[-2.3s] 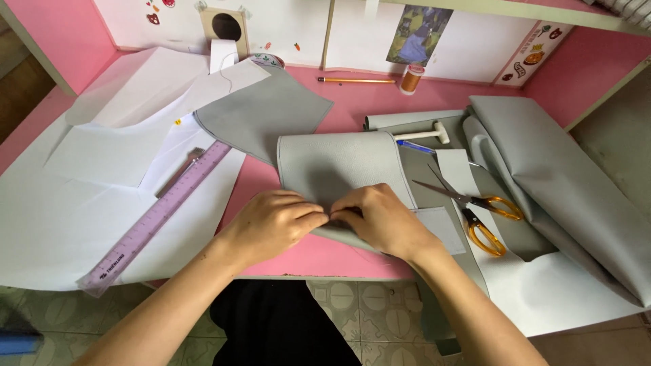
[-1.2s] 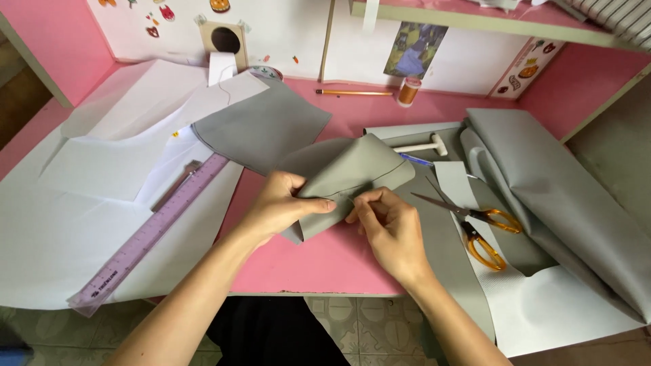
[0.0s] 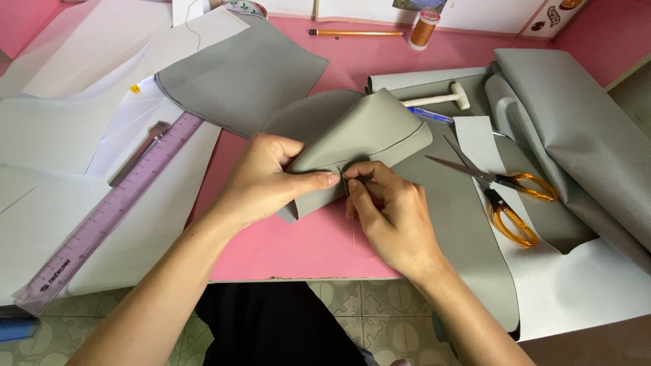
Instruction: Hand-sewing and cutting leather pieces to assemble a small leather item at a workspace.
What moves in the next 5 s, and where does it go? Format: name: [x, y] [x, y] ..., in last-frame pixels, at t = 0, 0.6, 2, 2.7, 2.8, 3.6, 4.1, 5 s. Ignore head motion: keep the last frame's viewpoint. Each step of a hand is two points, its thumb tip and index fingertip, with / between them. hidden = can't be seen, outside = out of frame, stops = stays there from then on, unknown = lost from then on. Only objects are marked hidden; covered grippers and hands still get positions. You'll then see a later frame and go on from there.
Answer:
grey leather panel with stitched strip: [346, 140] [346, 138] [346, 141] [341, 137] [339, 133] [339, 144] [341, 135] [361, 165]
left hand: [331, 182]/[316, 187] [340, 185]/[330, 180] [346, 186]/[338, 127] [337, 177]/[291, 195] [337, 177]/[318, 186] [349, 191]/[364, 185] [330, 193]/[331, 177] [322, 223]/[332, 224]
right hand: [360, 185]/[344, 178] [357, 183]/[341, 180] [357, 191]/[345, 189] [357, 183]/[346, 186] [359, 183]/[348, 187] [360, 197]/[353, 195] [349, 185]/[342, 186] [527, 201]/[515, 173]

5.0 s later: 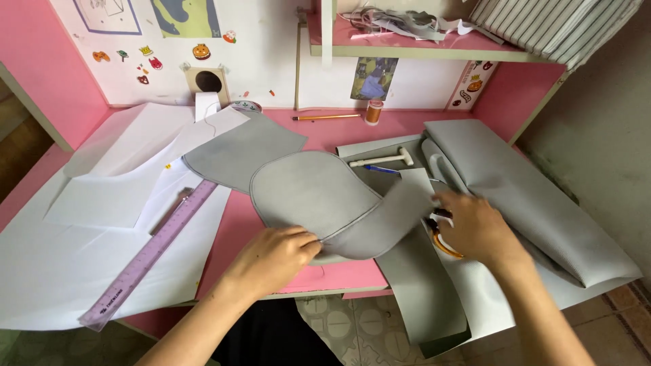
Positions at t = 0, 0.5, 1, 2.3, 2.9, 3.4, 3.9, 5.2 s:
grey leather panel with stitched strip: [328, 205] [315, 207] [317, 199] [315, 208] [322, 213] [314, 214] [313, 215] [320, 230]
orange-handled scissors: [440, 220] [440, 220] [440, 220] [440, 220] [434, 210] [404, 240] [372, 243] [391, 242]
left hand: [304, 248]/[311, 248] [301, 243]/[307, 245] [295, 248]/[301, 247] [291, 254]/[299, 256] [286, 271]/[308, 250] [289, 276]/[306, 259] [287, 277]/[307, 260] [320, 215]/[314, 199]
right hand: [442, 221]/[434, 203] [361, 221]/[344, 212] [309, 230]/[309, 231] [316, 244]/[310, 232] [453, 234]/[446, 197] [412, 252]/[394, 230] [392, 251]/[373, 235] [405, 260]/[384, 235]

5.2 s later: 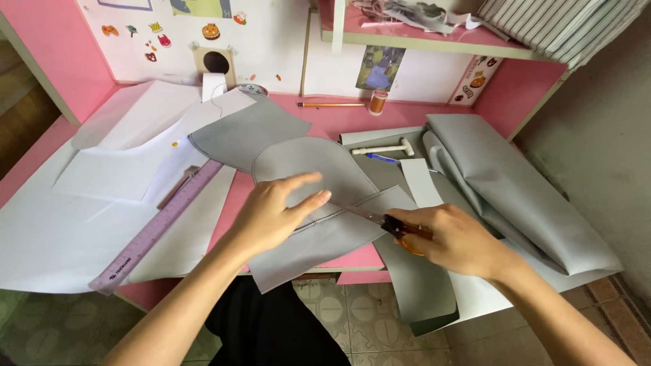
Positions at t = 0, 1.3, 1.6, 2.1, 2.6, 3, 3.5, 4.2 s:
grey leather panel with stitched strip: [323, 208] [318, 203] [316, 200] [318, 228] [327, 195] [317, 194] [316, 186] [312, 189]
orange-handled scissors: [390, 224] [429, 205] stops
sewing needle with thread: hidden [196, 112] [201, 112] [357, 157] [402, 144] [322, 186] [305, 209] [303, 212]
left hand: [325, 193]/[319, 179] [179, 106]/[194, 111] [184, 109]/[201, 110] [353, 149]/[365, 143] [301, 228]/[310, 214] [309, 243]/[320, 232] [307, 244]/[316, 237] [269, 241]/[257, 240]
right hand: [402, 240]/[383, 216] [324, 229]/[314, 203] [318, 229]/[315, 201] [351, 170]/[340, 170] [407, 147]/[404, 130] [327, 174]/[319, 171] [309, 205]/[302, 207] [307, 207]/[298, 208]

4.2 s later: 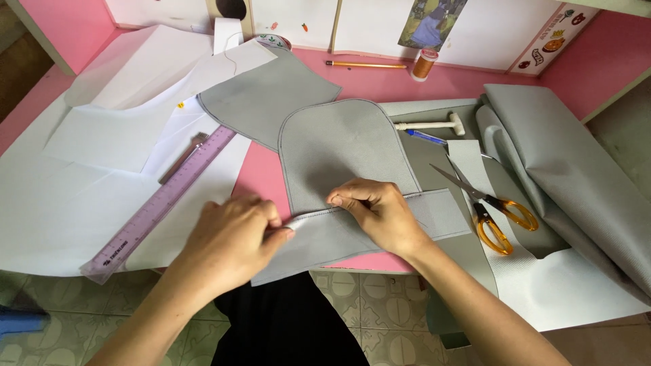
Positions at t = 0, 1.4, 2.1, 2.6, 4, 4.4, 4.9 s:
grey leather panel with stitched strip: [344, 178] [349, 172] [350, 173] [352, 164] [348, 254] [332, 253] [337, 250]
left hand: [287, 235]/[273, 231] [330, 200]/[322, 191] [324, 196]/[339, 194] [330, 192]/[339, 200] [346, 214]/[314, 176] [324, 213]/[309, 188] [329, 214]/[304, 182]
right hand: [335, 198]/[325, 198] [349, 207]/[347, 202] [333, 206]/[332, 187] [333, 205]/[332, 187] [356, 210]/[352, 202] [332, 209]/[335, 207] [334, 205]/[332, 204]

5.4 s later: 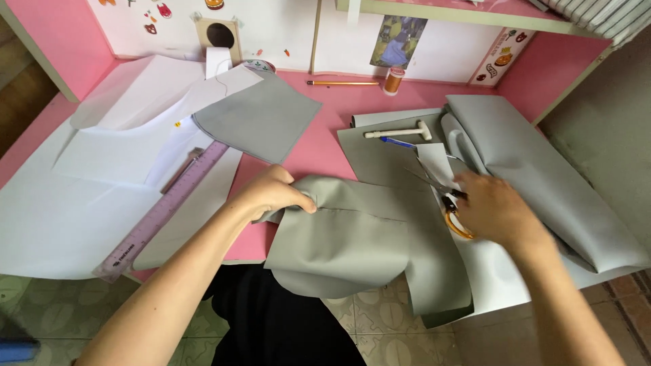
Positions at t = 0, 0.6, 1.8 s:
orange-handled scissors: [448, 195] [449, 174] [375, 228]
right hand: [465, 201]/[456, 182] [457, 197]/[463, 167] [394, 245]/[379, 222]

